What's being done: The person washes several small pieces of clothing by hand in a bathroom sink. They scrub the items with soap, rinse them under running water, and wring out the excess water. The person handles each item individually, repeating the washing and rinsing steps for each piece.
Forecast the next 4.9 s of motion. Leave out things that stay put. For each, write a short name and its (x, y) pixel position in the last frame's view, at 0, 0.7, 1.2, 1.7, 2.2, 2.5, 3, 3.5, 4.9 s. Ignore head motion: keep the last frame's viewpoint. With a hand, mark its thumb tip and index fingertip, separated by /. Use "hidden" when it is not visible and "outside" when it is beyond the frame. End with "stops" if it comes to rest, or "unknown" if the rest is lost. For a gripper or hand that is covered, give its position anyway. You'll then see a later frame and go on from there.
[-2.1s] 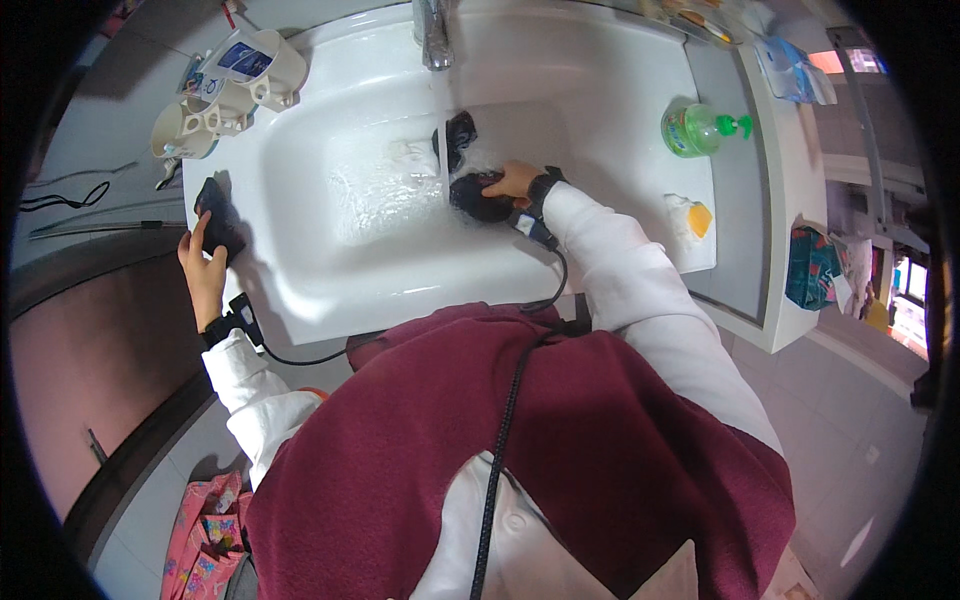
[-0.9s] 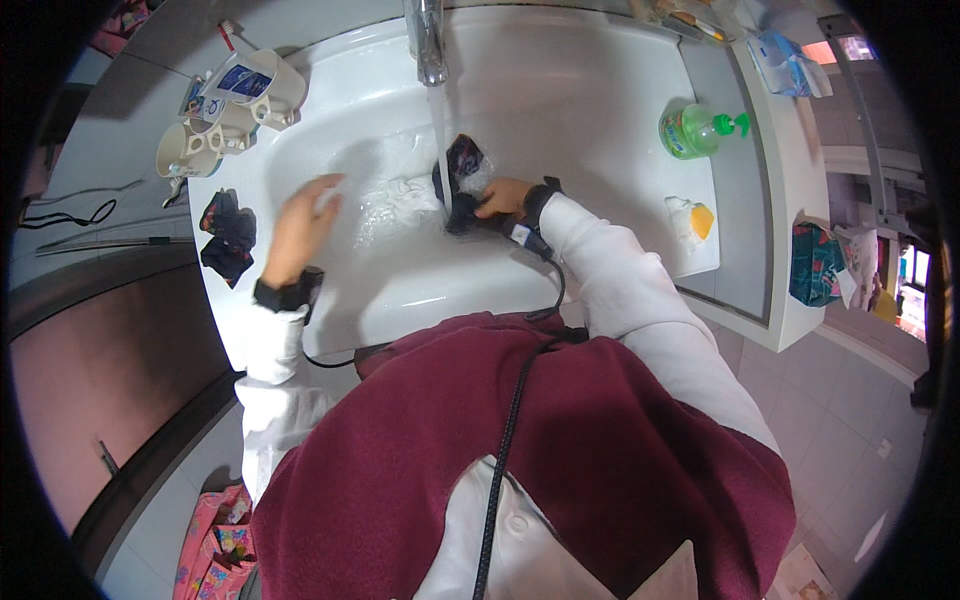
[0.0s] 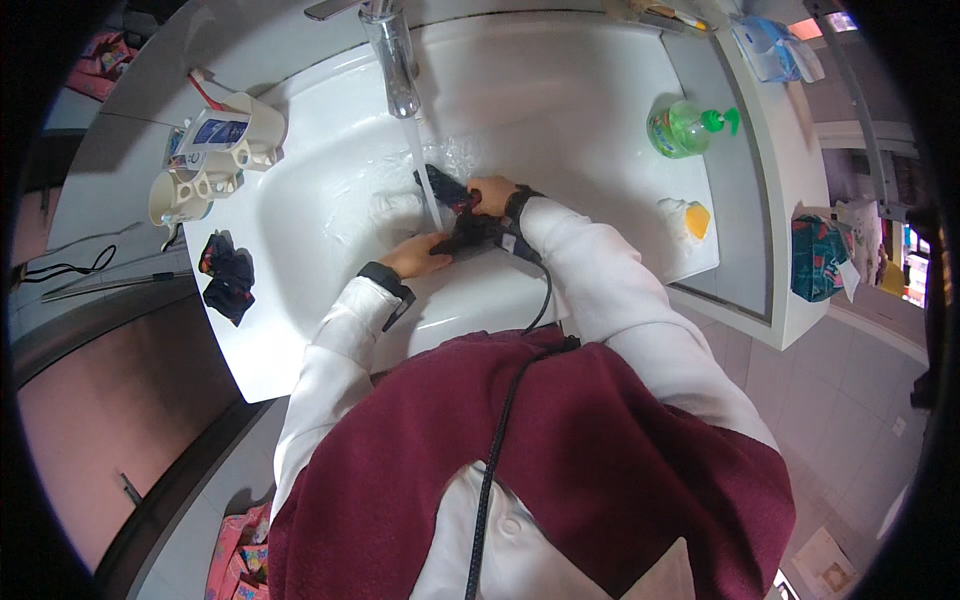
dark sock with red band: (459, 213) (414, 176) (415, 215) (450, 207) (451, 225) (455, 222) (434, 222) (441, 208) (480, 266)
left hand: (447, 259)/(445, 236) (409, 191)/(411, 186) (400, 174)/(426, 179) (430, 178)/(447, 182) (434, 219)/(444, 223) (432, 215)/(447, 223) (431, 200)/(445, 198) (408, 177)/(450, 180) (485, 220)/(476, 222)
right hand: (474, 212)/(472, 189) (433, 169)/(415, 155) (392, 206)/(405, 200) (448, 161)/(466, 164) (473, 224)/(476, 207) (476, 209)/(472, 195) (420, 231)/(439, 206) (421, 213)/(426, 192) (472, 174)/(444, 198)

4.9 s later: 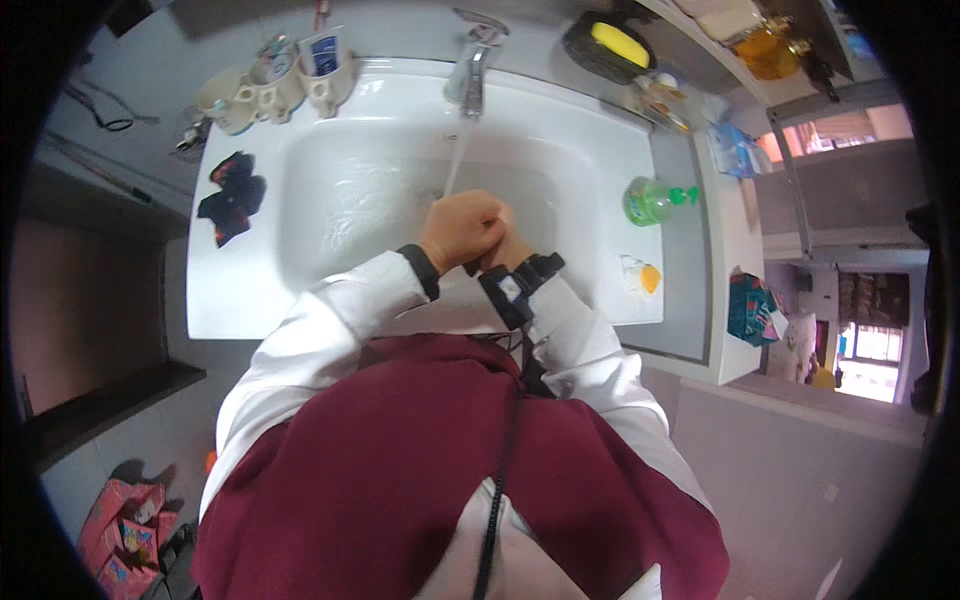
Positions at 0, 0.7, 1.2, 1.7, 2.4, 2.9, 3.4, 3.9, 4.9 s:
dark sock with red band: (473, 264) (215, 224) (218, 215) (219, 223) stops
small white sock: hidden (430, 223) (439, 250) (436, 227) (438, 207) (431, 199) (452, 215) (471, 235) hidden
left hand: (499, 215)/(489, 217) (231, 236)/(201, 221) (212, 210)/(193, 198) (439, 227)/(434, 217) (439, 190)/(434, 189) (432, 180)/(434, 173) (462, 173)/(466, 176) (489, 198)/(491, 179) (458, 229)/(468, 215)
right hand: (493, 184)/(464, 197) (441, 244)/(433, 220) (447, 258)/(447, 248) (440, 246)/(433, 230) (471, 69)/(482, 27) (452, 87)/(463, 57) (475, 173)/(429, 182) (481, 181)/(449, 195) (460, 244)/(457, 230)

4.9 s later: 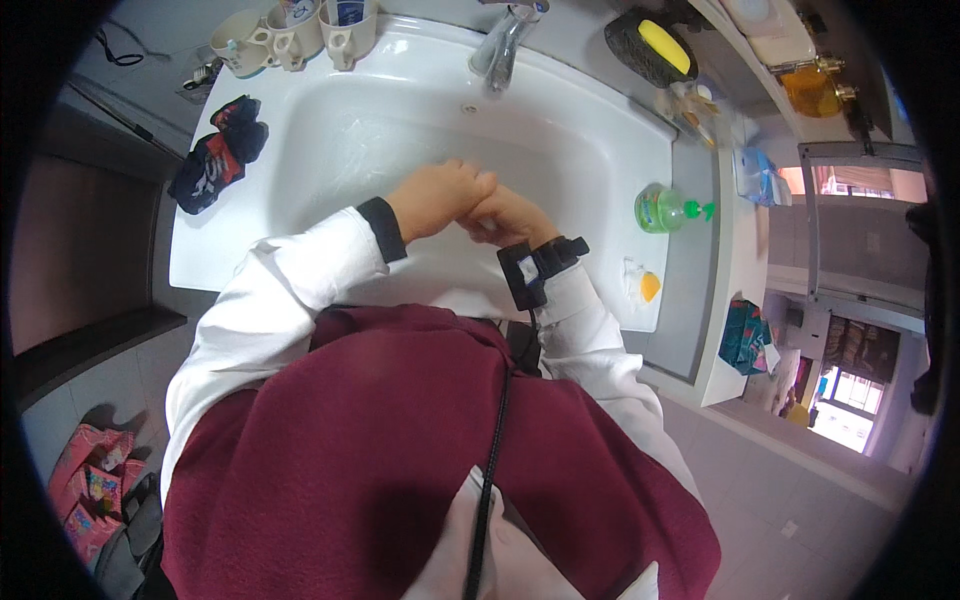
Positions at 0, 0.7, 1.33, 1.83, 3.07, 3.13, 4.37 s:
small white sock: hidden hidden (444, 222) (186, 151) (217, 136) (222, 132) (201, 141)
small yellow-orange soap piece: (650, 285) (650, 285) (650, 285) (650, 285) (596, 227) (595, 212) (636, 66)
thin translucent soap wrapper: (633, 280) (633, 280) (633, 280) (633, 280) (561, 243) (558, 242) hidden
left hand: (463, 205)/(475, 192) (454, 223)/(443, 223) (428, 241)/(422, 231) (188, 173)/(168, 152) (233, 142)/(208, 104) (238, 142)/(214, 103) (381, 182)/(387, 147)
right hand: (463, 221)/(462, 206) (461, 218)/(463, 210) (458, 247)/(485, 172) (591, 275)/(594, 270) (577, 230)/(580, 229) (576, 212)/(582, 214) (596, 104)/(599, 112)

